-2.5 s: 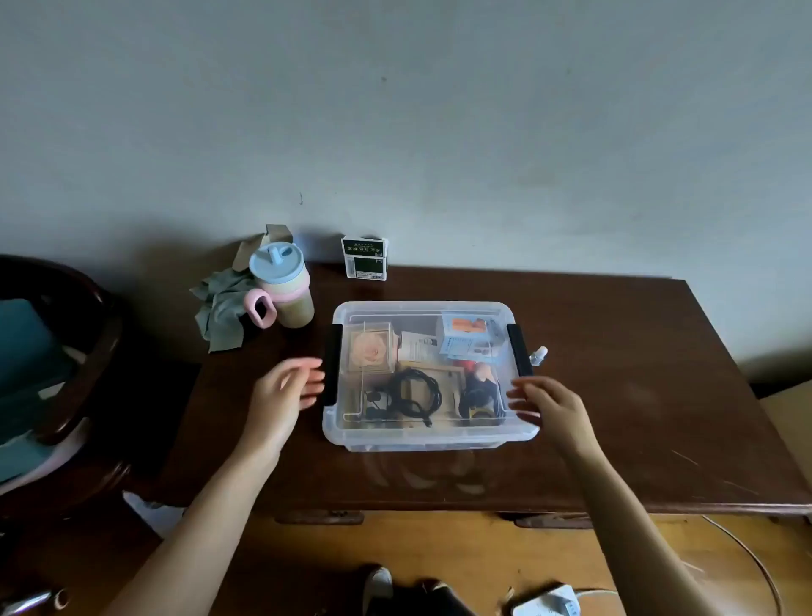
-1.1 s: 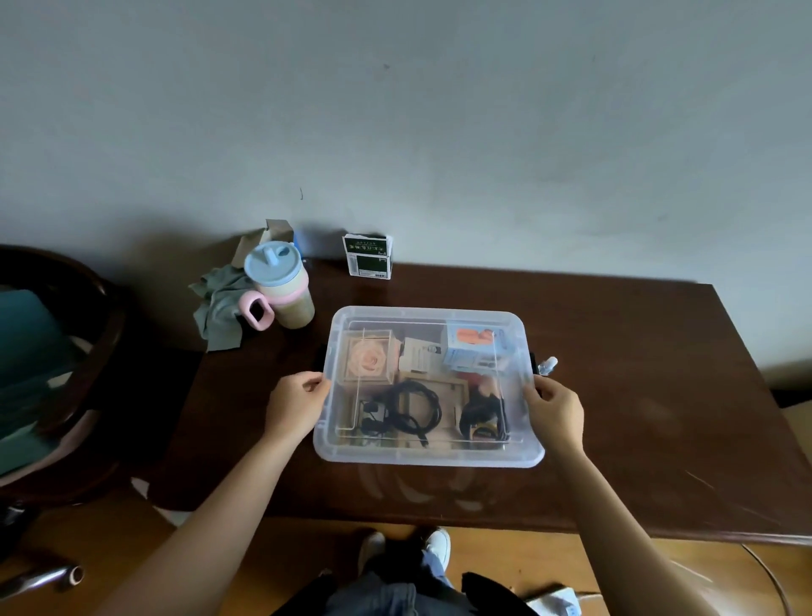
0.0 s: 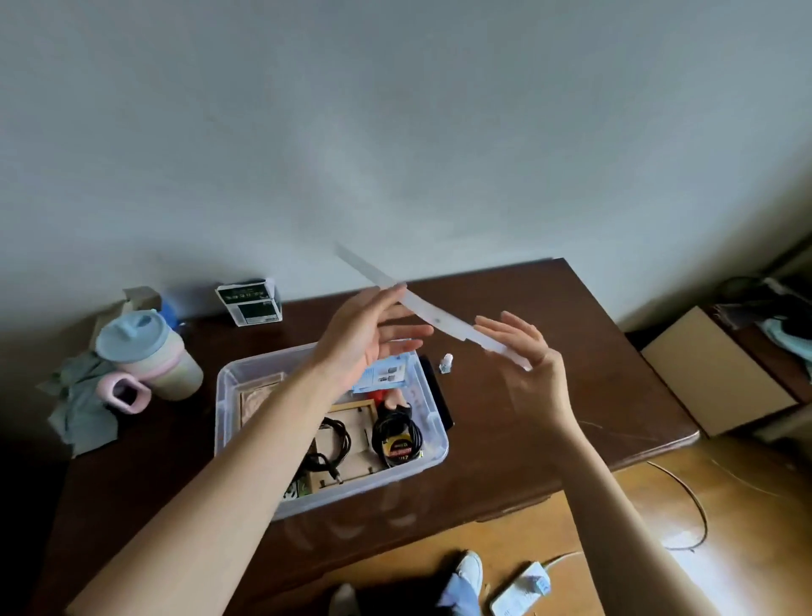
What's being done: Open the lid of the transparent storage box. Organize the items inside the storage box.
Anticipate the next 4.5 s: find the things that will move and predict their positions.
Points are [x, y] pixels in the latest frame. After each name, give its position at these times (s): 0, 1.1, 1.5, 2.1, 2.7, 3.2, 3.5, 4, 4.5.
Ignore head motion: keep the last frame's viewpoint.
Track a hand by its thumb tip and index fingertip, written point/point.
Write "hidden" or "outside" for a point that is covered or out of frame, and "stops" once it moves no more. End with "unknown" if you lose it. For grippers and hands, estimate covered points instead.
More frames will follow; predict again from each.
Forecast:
clear plastic lid: [434, 314] [545, 375] [530, 385] [531, 385] [536, 380] stops
coiled black cable: [327, 446] [327, 446] [327, 446] [327, 446] [327, 446] [327, 446] [318, 444] [307, 445] [335, 381]
clear case with pink rose: [259, 398] [259, 398] [259, 398] [259, 398] [259, 398] [265, 407] [275, 406] [278, 404] [259, 398]
left hand: [401, 283]/[408, 288] [528, 411]/[488, 374] [505, 433]/[490, 415] [509, 430]/[486, 414] [350, 369]/[367, 363] [248, 421]/[259, 389] [266, 431]/[276, 366] [289, 419]/[288, 363] [328, 378]/[333, 383]
right hand: [486, 351]/[477, 324] [611, 401]/[612, 392] [596, 412]/[596, 395] [594, 416]/[598, 393] [448, 351]/[435, 351] [332, 397]/[326, 400] [337, 433]/[332, 418] [318, 438]/[319, 436] [354, 382]/[344, 377]

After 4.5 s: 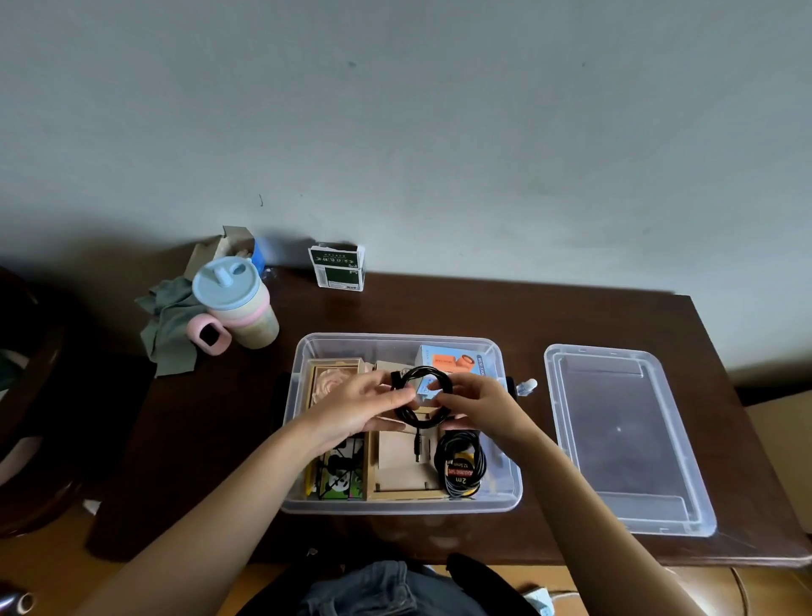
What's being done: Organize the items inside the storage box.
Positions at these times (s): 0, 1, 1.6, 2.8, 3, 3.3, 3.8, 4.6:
coiled black cable: [422, 398] [347, 443] [343, 465] stops
light blue Q88 carton: [450, 365] [447, 371] [457, 369] [320, 382] stops
small white-capped bottle: [527, 386] [527, 386] [525, 388] [488, 350] [493, 353] [494, 346] [493, 350] [490, 354]
blue wet wipes packet: hidden hidden hidden [454, 382] [454, 382] [466, 383] [421, 388] [381, 381]
left hand: [415, 392]/[415, 393] [346, 436]/[351, 438] [430, 368]/[405, 342] [407, 359]/[419, 348] [416, 340]/[423, 340] [454, 389]/[459, 376] [423, 390]/[415, 380] [462, 396]/[455, 387]
right hand: [437, 398]/[427, 388] [464, 387]/[462, 358] [528, 386]/[527, 380] [485, 342]/[488, 351] [490, 344]/[494, 352] [490, 339]/[494, 347] [488, 343]/[493, 348] [489, 349]/[492, 353]

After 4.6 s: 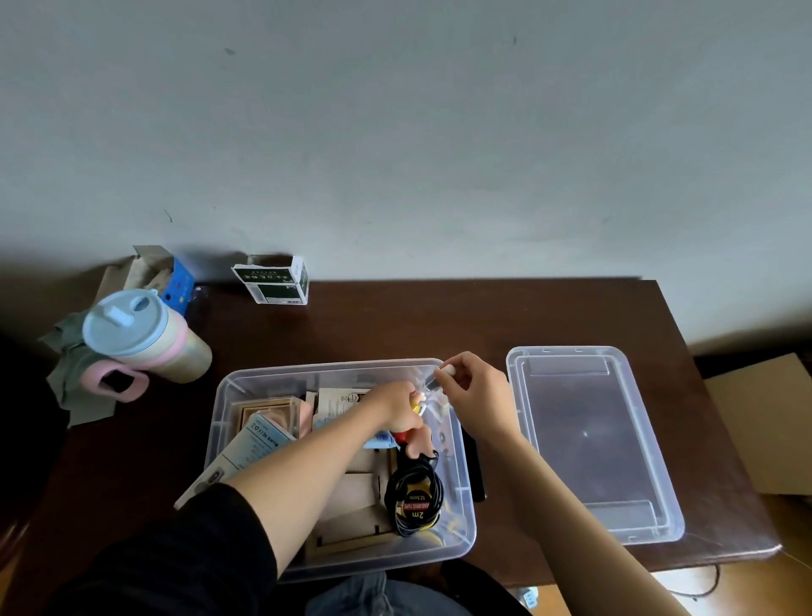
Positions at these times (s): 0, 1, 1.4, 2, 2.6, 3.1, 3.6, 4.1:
small white-capped bottle: [439, 377] hidden hidden [418, 400] stops
blue wet wipes packet: [381, 439] [381, 439] [381, 439] [381, 439] [381, 439] [372, 419] [370, 414] [301, 414]
red and yellow cartoon doll: [415, 432] [405, 487] [396, 487] [387, 489] [399, 486] [380, 518] stops
wooden photo frame: [351, 505] [351, 505] [351, 505] [351, 505] [351, 505] [351, 505] [342, 505] [336, 515]
left hand: [416, 420]/[409, 408] [404, 461]/[408, 449] [406, 461]/[406, 407] [402, 426]/[405, 404] [406, 409]/[416, 391] [364, 435]/[369, 407] [341, 421]/[346, 419] [315, 393]/[303, 401]
right hand: [438, 371]/[442, 375] [432, 390]/[420, 393] [414, 404]/[410, 400] [405, 448]/[405, 465] [388, 445]/[394, 426] [393, 444]/[401, 451] [383, 454]/[401, 469] [386, 434]/[386, 429]

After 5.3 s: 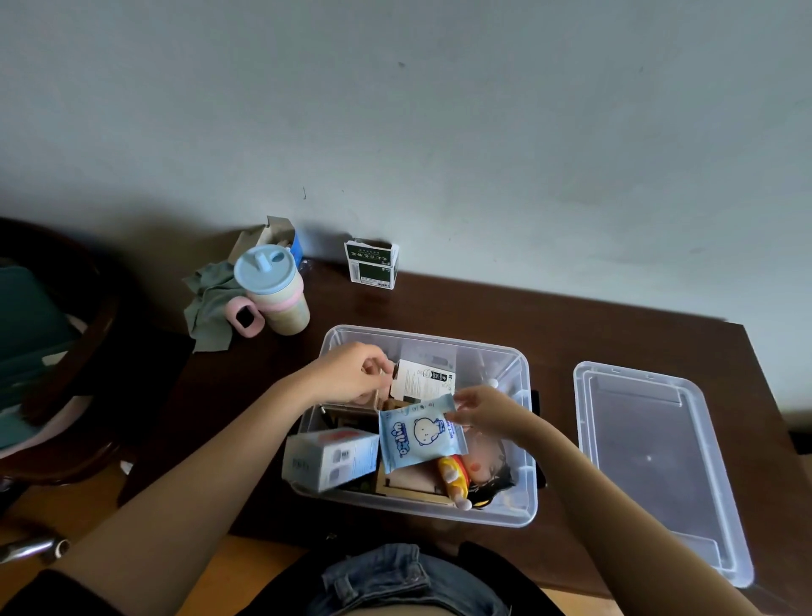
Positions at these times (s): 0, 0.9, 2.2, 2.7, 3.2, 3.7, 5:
blue wet wipes packet: [421, 433] [434, 380] [434, 380] [434, 380] [429, 380] [432, 406] [436, 404]
white and green adapter box: [422, 382] [443, 372] [445, 365] [441, 333] [449, 352] [458, 381] [459, 383]
left hand: [392, 380]/[393, 374] [414, 376]/[404, 389] [427, 342]/[426, 324] [416, 329]/[417, 309] [425, 344]/[433, 330] [433, 362]/[441, 357] [432, 367]/[438, 361]
right hand: [444, 414]/[448, 398] [456, 380]/[461, 370] [465, 363]/[473, 319] [472, 378]/[463, 370] [423, 393]/[421, 393] [418, 418]/[414, 395] [419, 393]/[413, 401]

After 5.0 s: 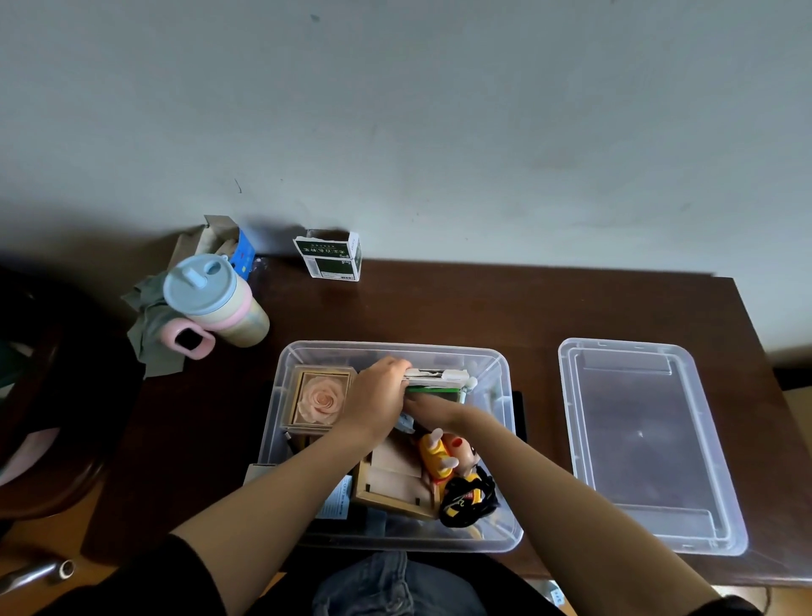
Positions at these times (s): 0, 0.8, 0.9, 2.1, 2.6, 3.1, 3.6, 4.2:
blue wet wipes packet: [405, 423] [415, 411] [414, 408] [368, 457] [443, 474] [443, 474] [436, 408] [439, 415]
red and yellow cartoon doll: [447, 456] [447, 456] [447, 456] [434, 485] [383, 529] [370, 536] stops
wooden photo frame: [396, 475] [396, 475] [396, 475] [396, 475] [396, 475] [399, 468] [404, 455] [409, 443]
left hand: [403, 372]/[410, 362] [416, 382]/[405, 392] [419, 404]/[410, 392] [331, 436]/[338, 458] [343, 405]/[364, 416] [404, 427]/[396, 460] [381, 443]/[399, 415] [403, 413]/[392, 404]
right hand: [393, 398]/[389, 404] [429, 413]/[427, 424] [437, 413]/[432, 424] [423, 436]/[422, 430] [403, 427]/[403, 436] [423, 426]/[411, 442] [429, 440]/[449, 400] [431, 428]/[453, 414]

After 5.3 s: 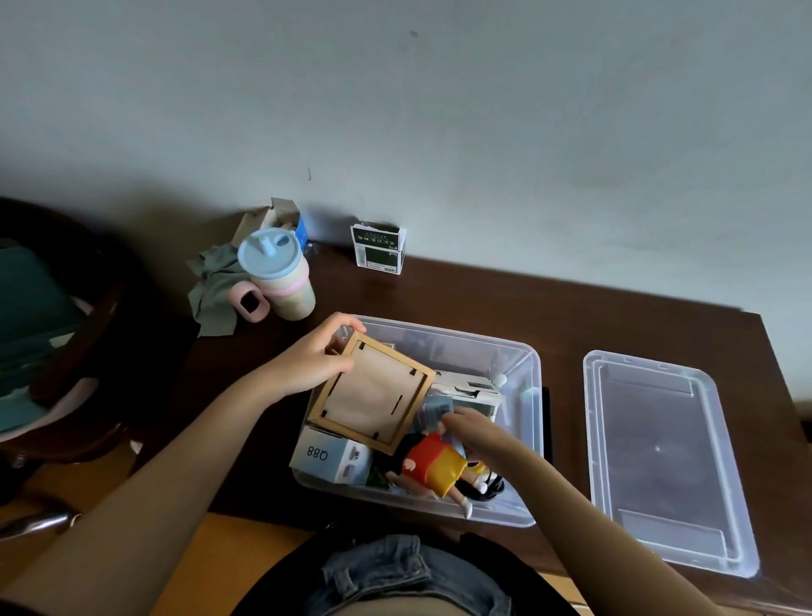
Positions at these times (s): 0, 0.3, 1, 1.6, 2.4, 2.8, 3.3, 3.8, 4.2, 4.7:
blue wet wipes packet: [435, 411] [437, 414] [435, 421] [444, 406] [445, 431] stops
wooden photo frame: [370, 391] [377, 382] [398, 415] stops
white and green adapter box: [464, 390] [464, 390] [464, 390] [464, 390] [464, 390] [480, 353] [478, 348] [476, 352] [472, 349] [466, 354]
black cable coil with yellow label: [482, 480] [482, 480] [482, 480] [482, 480] [477, 462] [477, 463] [480, 459] stops
left hand: [350, 366]/[368, 335] [354, 368]/[376, 337] [398, 359]/[379, 347] [435, 404]/[435, 373] [440, 420]/[441, 418] stops
right hand: [445, 424]/[433, 426] [440, 425]/[431, 426] [429, 433]/[426, 440] [442, 427]/[448, 368] [484, 434]/[466, 417] [483, 447]/[481, 432] [480, 448]/[460, 453] [490, 415]/[488, 396] [489, 407]/[481, 402] [483, 419]/[484, 395]

